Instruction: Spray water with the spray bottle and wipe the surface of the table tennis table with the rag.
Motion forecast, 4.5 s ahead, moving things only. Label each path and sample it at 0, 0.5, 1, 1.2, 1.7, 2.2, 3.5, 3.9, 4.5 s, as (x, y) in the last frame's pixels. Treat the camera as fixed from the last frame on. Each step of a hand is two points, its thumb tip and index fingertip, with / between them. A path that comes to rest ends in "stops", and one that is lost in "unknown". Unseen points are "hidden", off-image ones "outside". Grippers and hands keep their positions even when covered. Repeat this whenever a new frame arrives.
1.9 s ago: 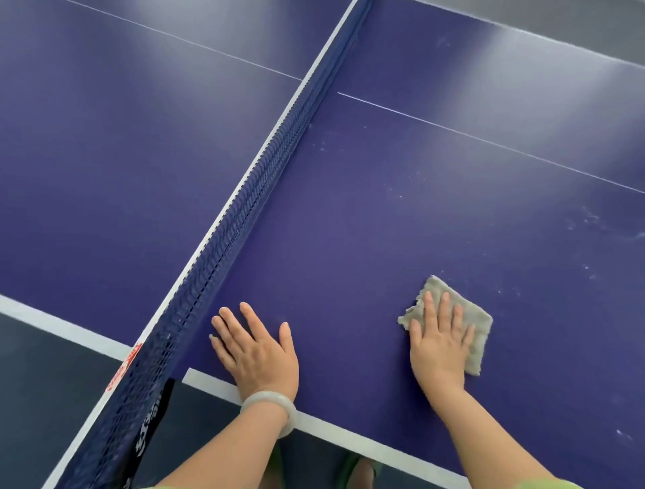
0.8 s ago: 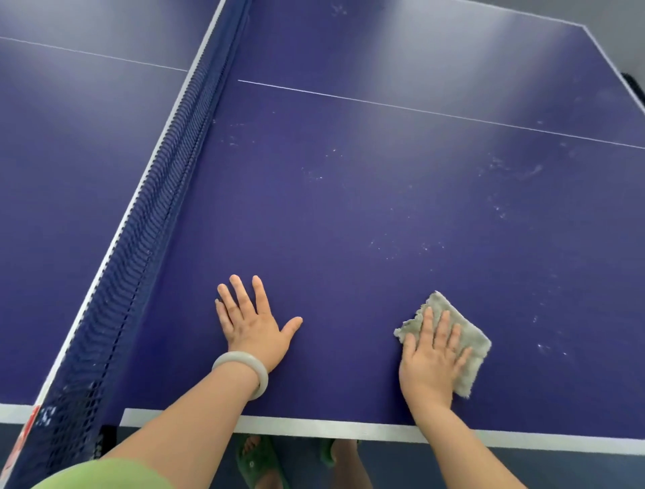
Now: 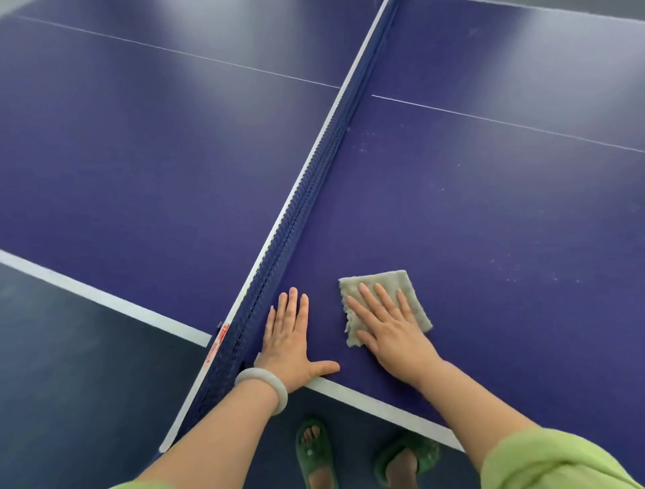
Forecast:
gray rag: (383, 308) (400, 273) (481, 355) (499, 363) (586, 429) outside (619, 451) outside outside
left hand: (340, 361)/(300, 290) (339, 360)/(299, 291) (337, 359)/(303, 292) (387, 363)/(367, 300) (465, 421)/(436, 331) (487, 397)/(438, 325) (522, 392)/(483, 348) (512, 391)/(478, 350) (503, 385)/(477, 350)
right hand: (362, 327)/(356, 292) (370, 280)/(378, 251) (449, 361)/(455, 326) (461, 365)/(471, 331) (543, 425)/(557, 387) (603, 443)/(623, 409) (587, 473)/(580, 423) outside (617, 406)/(608, 365)

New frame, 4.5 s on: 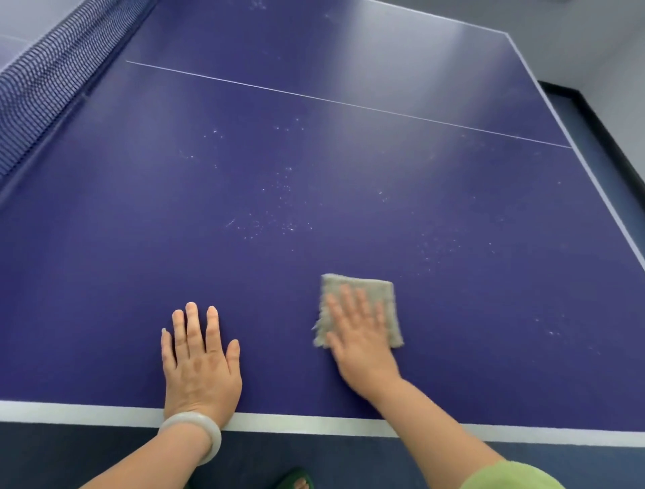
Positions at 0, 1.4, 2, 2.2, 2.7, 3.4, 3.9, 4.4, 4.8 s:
gray rag: (358, 312) (238, 245) (248, 251) (309, 247) (252, 260) (261, 239) (252, 186) (211, 176) (201, 170)
left hand: (227, 342)/(204, 313) (191, 291)/(163, 270) (188, 293)/(163, 269) (188, 293)/(162, 268) (189, 305)/(176, 275) (110, 198)/(76, 176) (105, 203)/(79, 187) (108, 201)/(80, 189) (104, 191)/(82, 191)
right hand: (331, 331)/(331, 297) (209, 262)/(210, 230) (223, 267)/(233, 237) (289, 260)/(294, 233) (225, 272)/(242, 241) (233, 246)/(258, 221) (232, 205)/(234, 178) (194, 196)/(191, 170) (173, 185)/(186, 165)

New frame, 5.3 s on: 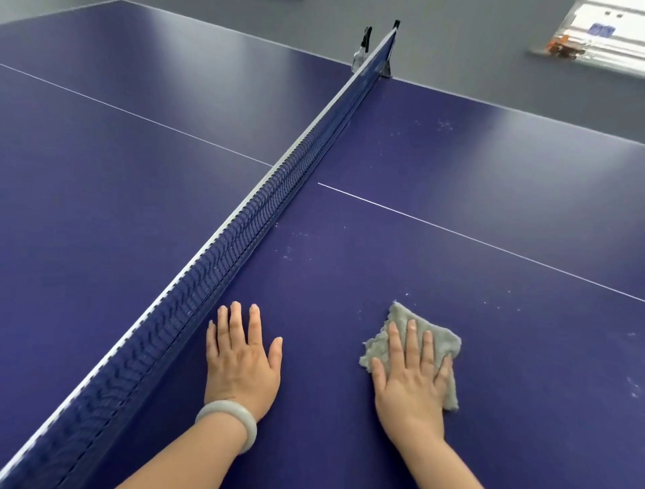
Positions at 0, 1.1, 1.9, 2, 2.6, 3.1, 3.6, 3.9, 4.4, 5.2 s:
gray rag: (415, 353) (404, 312) (285, 256) (287, 244) (314, 259) (418, 243) (367, 269) (420, 266) (478, 299) (367, 413)
right hand: (379, 355)/(395, 331) (375, 315)/(383, 285) (255, 270)/(261, 240) (255, 253)/(265, 227) (279, 259)/(294, 232) (386, 235)/(405, 222) (341, 279)/(344, 251) (392, 258)/(410, 241) (446, 280)/(468, 270) (334, 436)/(336, 382)

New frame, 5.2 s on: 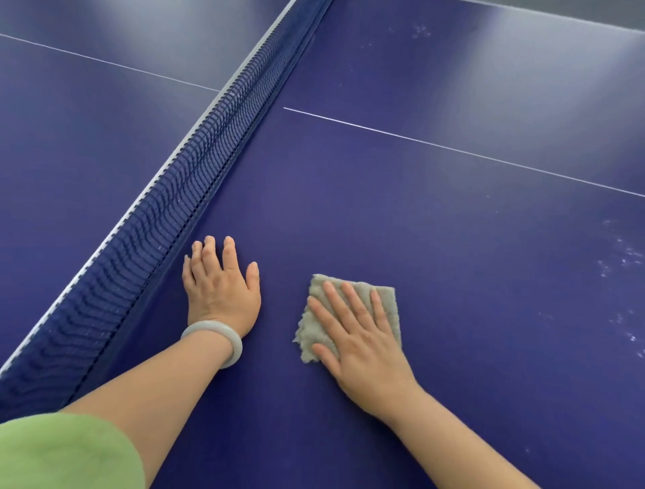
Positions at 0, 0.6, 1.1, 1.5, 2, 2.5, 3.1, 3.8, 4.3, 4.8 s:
gray rag: (350, 319) (366, 355) (289, 437) (413, 461) (487, 433) (534, 397) (558, 369) (531, 241) (464, 195) (531, 214)
left hand: (248, 265)/(221, 240) (249, 265)/(221, 240) (243, 270)/(226, 243) (320, 377)/(314, 315) (324, 369)/(312, 321) (349, 347)/(337, 321) (455, 297)/(426, 261) (443, 300)/(412, 279) (443, 299)/(412, 278) (451, 289)/(410, 278)
right hand: (320, 341)/(319, 297) (330, 377)/(338, 331) (244, 466)/(257, 401) (365, 470)/(388, 410) (442, 428)/(467, 380) (491, 392)/(512, 347) (511, 373)/(520, 329) (498, 243)/(508, 214) (435, 199)/(438, 173) (501, 208)/(514, 186)

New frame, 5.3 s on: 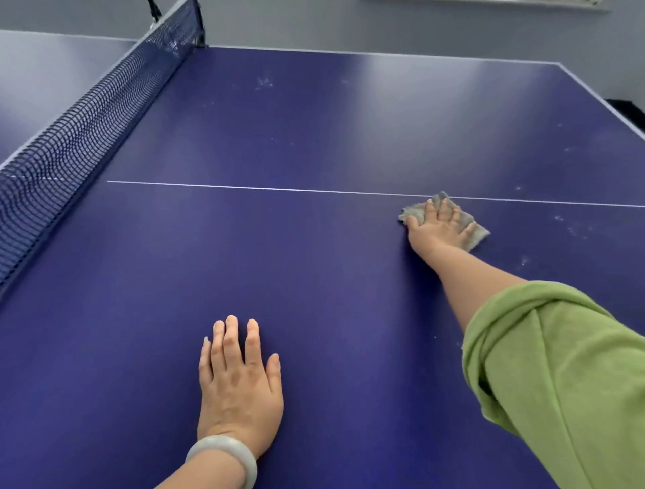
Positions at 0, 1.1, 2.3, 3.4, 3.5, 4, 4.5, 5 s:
gray rag: (444, 222) (519, 307) (539, 383) (474, 411) (506, 384) (467, 449) (464, 444) outside
left hand: (269, 350)/(244, 332) (271, 359)/(246, 329) (270, 355)/(247, 322) (269, 356)/(247, 322) (270, 356)/(247, 323) (271, 357)/(248, 324) (360, 485)/(341, 421) outside/(343, 433)
right hand: (411, 218)/(430, 202) (481, 291)/(504, 271) (494, 364)/(517, 336) (429, 422)/(443, 366) (460, 371)/(484, 338) (419, 451)/(439, 394) (418, 446)/(438, 384) outside

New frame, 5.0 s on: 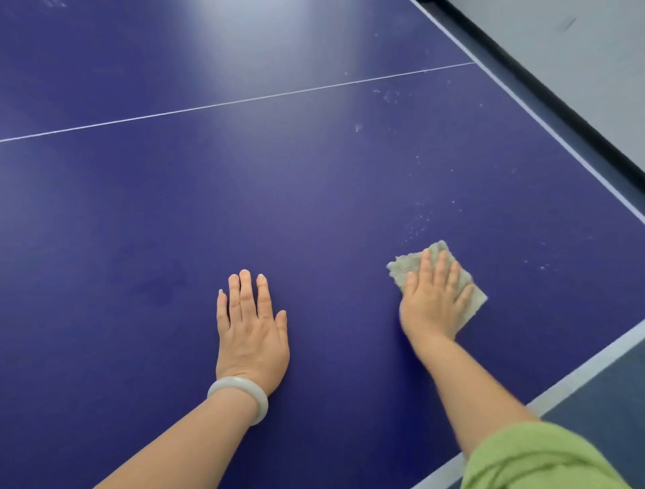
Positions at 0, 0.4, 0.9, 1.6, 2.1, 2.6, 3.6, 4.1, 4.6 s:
gray rag: (438, 285) (440, 312) (456, 347) (489, 355) (556, 314) (589, 297) (490, 317) (485, 299) (488, 274)
left hand: (277, 312)/(254, 283) (277, 312)/(254, 279) (283, 312)/(256, 276) (353, 310)/(329, 285) (406, 318)/(367, 292) (402, 318)/(367, 291) (404, 319)/(364, 294) (402, 322)/(360, 300) (400, 321)/(360, 301)
right hand: (418, 275)/(434, 251) (420, 314)/(422, 282) (435, 353)/(431, 318) (468, 358)/(468, 323) (541, 314)/(532, 284) (571, 302)/(555, 274) (478, 332)/(458, 302) (475, 314)/(457, 284) (472, 281)/(464, 253)

